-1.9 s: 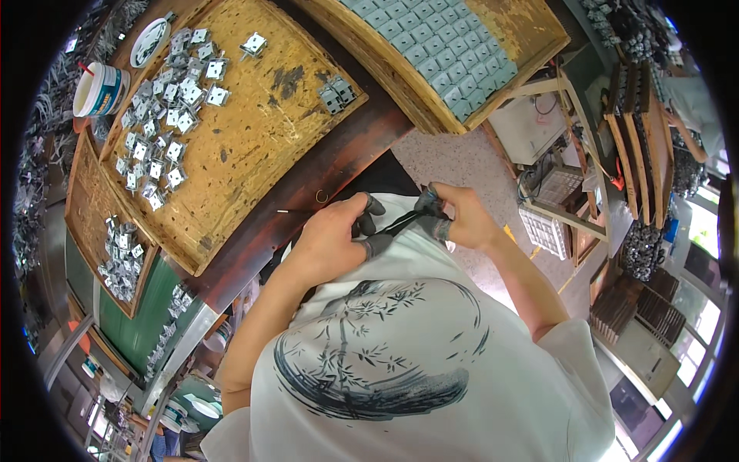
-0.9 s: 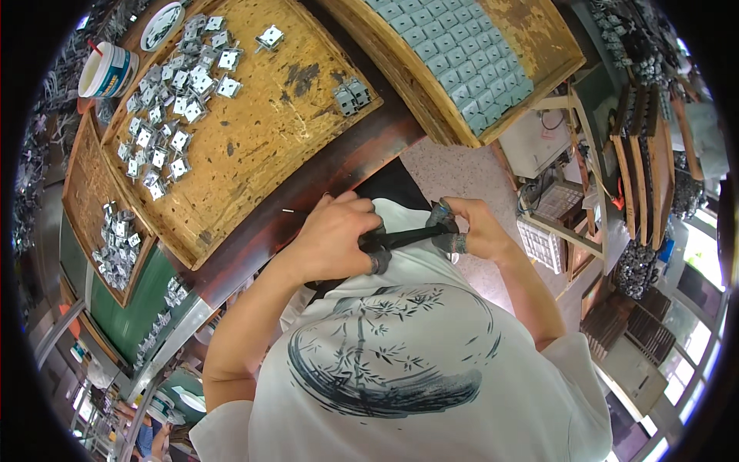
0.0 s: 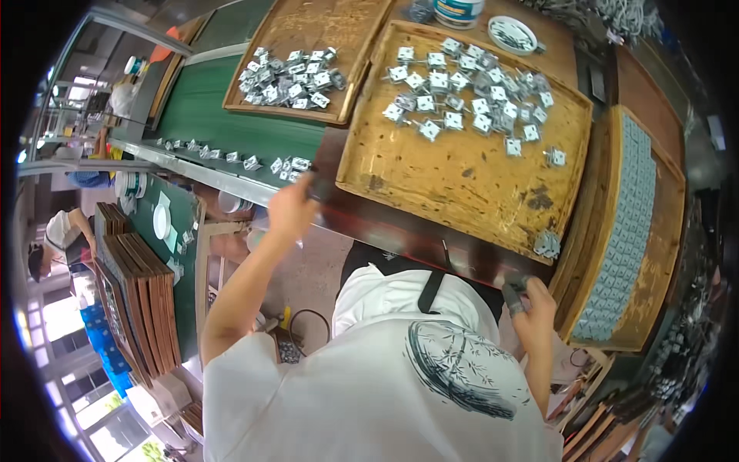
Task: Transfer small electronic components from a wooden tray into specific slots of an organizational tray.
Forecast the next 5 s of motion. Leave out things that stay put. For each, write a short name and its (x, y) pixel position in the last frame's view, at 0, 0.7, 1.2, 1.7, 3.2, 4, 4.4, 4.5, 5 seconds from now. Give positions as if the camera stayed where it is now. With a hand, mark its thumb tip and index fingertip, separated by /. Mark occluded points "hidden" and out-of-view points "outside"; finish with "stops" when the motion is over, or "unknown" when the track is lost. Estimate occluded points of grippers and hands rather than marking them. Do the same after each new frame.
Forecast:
small metal switch body: hidden (272, 127) (474, 154) (510, 199) (517, 250) (530, 234) stops
gray square metal cover: hidden hidden hidden hidden (523, 262) (531, 231) stops
left hand: (310, 197)/(310, 180) (273, 137)/(270, 120) (453, 158)/(460, 138) (507, 210)/(513, 192) (500, 269)/(524, 225) (507, 238)/(519, 221) (493, 236)/(508, 213) (444, 208)/(454, 190) (307, 163)/(291, 146)
right hand: (509, 294)/(512, 283) (526, 266)/(533, 259) (658, 189)/(661, 187) (666, 167)/(667, 161) (504, 268)/(521, 253) (654, 217)/(653, 209) (658, 182)/(655, 179) (660, 180)/(659, 177) (664, 197)/(665, 186)

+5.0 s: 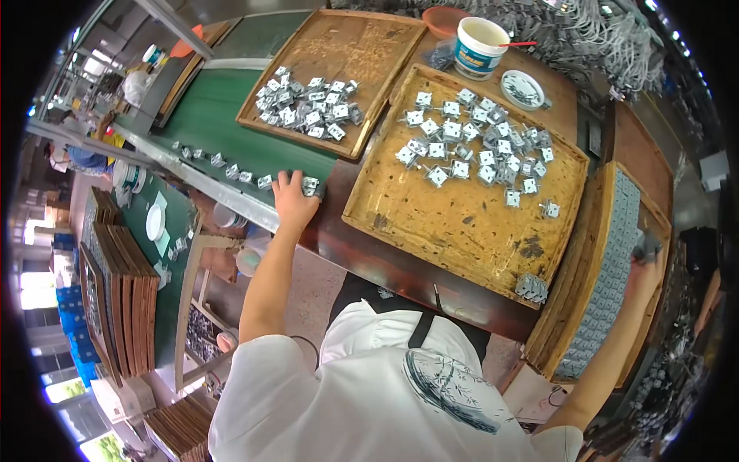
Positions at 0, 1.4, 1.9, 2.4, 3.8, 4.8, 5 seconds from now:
small metal switch body: (309, 186) (441, 198) (502, 289) (510, 302) (516, 294) (516, 278) (519, 282)
gray square metal cover: (642, 245) (540, 300) (516, 303) (517, 312) (518, 301) (517, 275) (522, 278)
left hand: (312, 192)/(300, 173) (426, 192)/(442, 182) (478, 286)/(493, 260) (485, 304)/(500, 286) (484, 309)/(512, 271) (488, 280)/(503, 264) (511, 247)/(527, 226)
right hand: (649, 248)/(651, 237) (530, 300)/(537, 283) (501, 311)/(516, 295) (504, 324)/(515, 315) (505, 311)/(516, 303) (643, 255)/(642, 248) (634, 233)/(633, 230)

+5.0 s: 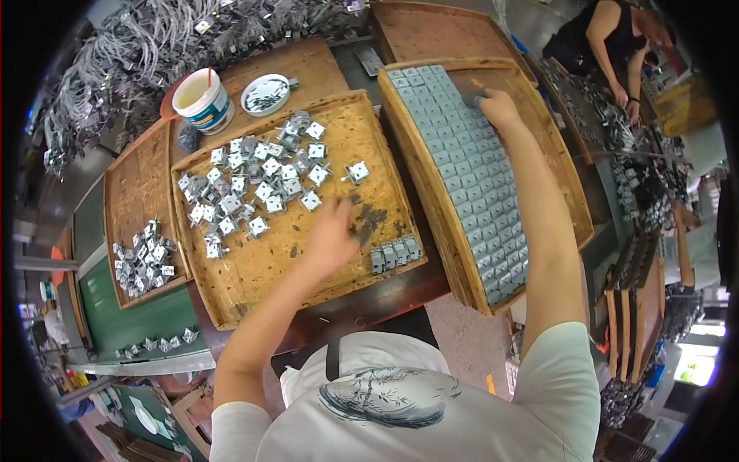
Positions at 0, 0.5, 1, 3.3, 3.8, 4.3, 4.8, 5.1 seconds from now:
small metal switch body: (358, 172) (369, 183) (336, 285) (367, 264) stops
small metal switch body: (311, 201) (311, 201) (311, 201) (311, 201) (314, 177) (345, 281) (346, 278) (312, 270)
gray square metal cover: hidden (499, 138) (399, 265) (366, 259) stops
gray square metal cover: hidden hidden hidden hidden (464, 193) (430, 265) (415, 285) (403, 296)
left hand: (355, 233)/(352, 204) (362, 196)/(365, 186) (348, 295)/(346, 263) (329, 248)/(327, 222) (318, 204)/(320, 194) (329, 281)/(341, 263) (327, 271)/(348, 260) (312, 266)/(318, 246)
right hand: (476, 100)/(475, 97) (499, 133)/(491, 119) (392, 283)/(392, 252) (485, 105)/(487, 104) (461, 187)/(457, 171) (433, 262)/(427, 246) (416, 283)/(413, 266) (400, 298)/(401, 275)

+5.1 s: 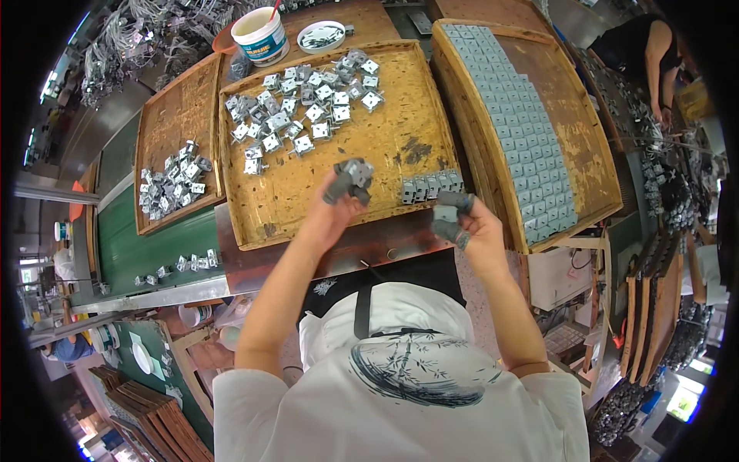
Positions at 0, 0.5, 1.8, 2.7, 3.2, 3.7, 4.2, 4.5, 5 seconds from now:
small metal switch body: (358, 174) (392, 219) (381, 199) (396, 194) stops
small metal switch body: hidden hidden hidden hidden (209, 247) (256, 152) (316, 188) (351, 208) (386, 215)
gray square metal cover: (446, 214) (419, 220) (382, 200) (396, 190) stops
gray square metal cover: hidden hidden hidden (547, 74) (485, 163) (456, 189) (410, 190) (404, 212) (407, 216)
left hand: (355, 181)/(361, 166) (390, 233)/(395, 205) (385, 215)/(386, 184) (221, 260)/(214, 246) (220, 243)/(213, 232) (268, 163)/(262, 149) (306, 195)/(309, 173) (355, 221)/(356, 192) (383, 233)/(387, 205)
right hand: (442, 218)/(444, 196) (426, 233)/(438, 215) (495, 185)/(492, 178) (544, 69)/(541, 65) (480, 155)/(480, 142) (454, 186)/(452, 171) (412, 205)/(413, 175) (405, 226)/(417, 206) (425, 230)/(423, 214)

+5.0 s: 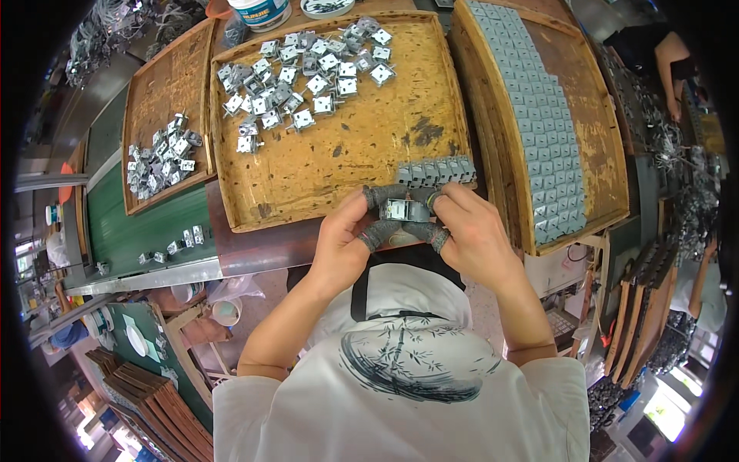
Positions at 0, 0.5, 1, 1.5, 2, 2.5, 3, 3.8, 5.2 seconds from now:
small metal switch body: (397, 209) (404, 195) (408, 199) (428, 217) (378, 178) (390, 179) stops
small metal switch body: (303, 119) (303, 119) (303, 119) (303, 119) (303, 119) (305, 118) (307, 133) (395, 215) (417, 222)
gray square metal cover: (419, 211) (421, 199) (418, 204) (433, 220) (378, 176) (390, 175) stops
gray square metal cover: hidden hidden hidden hidden hidden (570, 74) (495, 163) (413, 212) (421, 226)
left hand: (390, 224)/(396, 194) (391, 220)/(406, 176) (403, 228)/(405, 174) (417, 246)/(427, 200) (368, 191)/(379, 169) (309, 146)/(311, 129) (310, 141)/(300, 127) (393, 231)/(395, 200) (413, 251)/(424, 194)
right hand: (436, 225)/(435, 208) (440, 216)/(438, 201) (435, 224)/(433, 202) (430, 241)/(439, 219) (558, 81)/(555, 82) (574, 73)/(569, 60) (490, 163)/(490, 142) (422, 228)/(433, 212) (409, 245)/(420, 224)

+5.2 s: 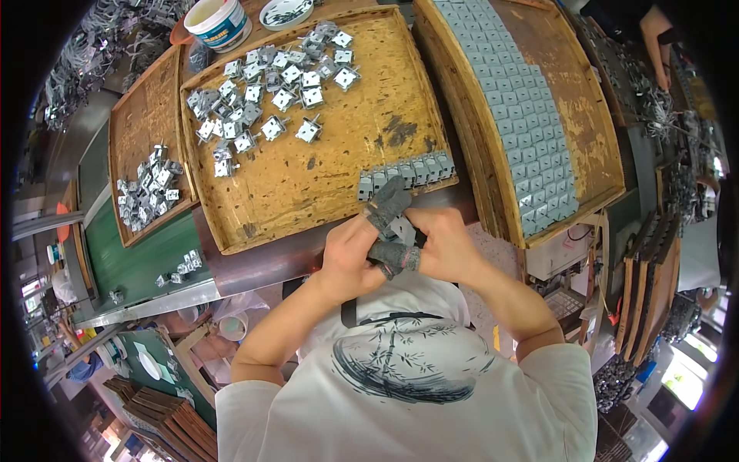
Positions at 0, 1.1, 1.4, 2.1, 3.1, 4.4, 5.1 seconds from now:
small metal switch body: (396, 228) (353, 189) stops
small metal switch body: (308, 131) (308, 131) (313, 133) (331, 142) (364, 223) (328, 193) (344, 191)
gray square metal cover: (403, 230) (353, 184) stops
gray square metal cover: hidden (558, 70) (523, 114) (434, 180) (381, 222) (328, 189) (344, 186)
left hand: (394, 258)/(396, 201) (319, 163)/(316, 134) (320, 145)/(305, 130) (339, 147)/(324, 131) (357, 246)/(361, 214) (325, 203)/(325, 175) (341, 204)/(342, 174)
right hand: (388, 253)/(399, 229) (557, 67)/(555, 61) (518, 115)/(516, 94) (425, 188)/(426, 166) (391, 234)/(389, 217) (388, 198)/(390, 161) (391, 201)/(380, 160)

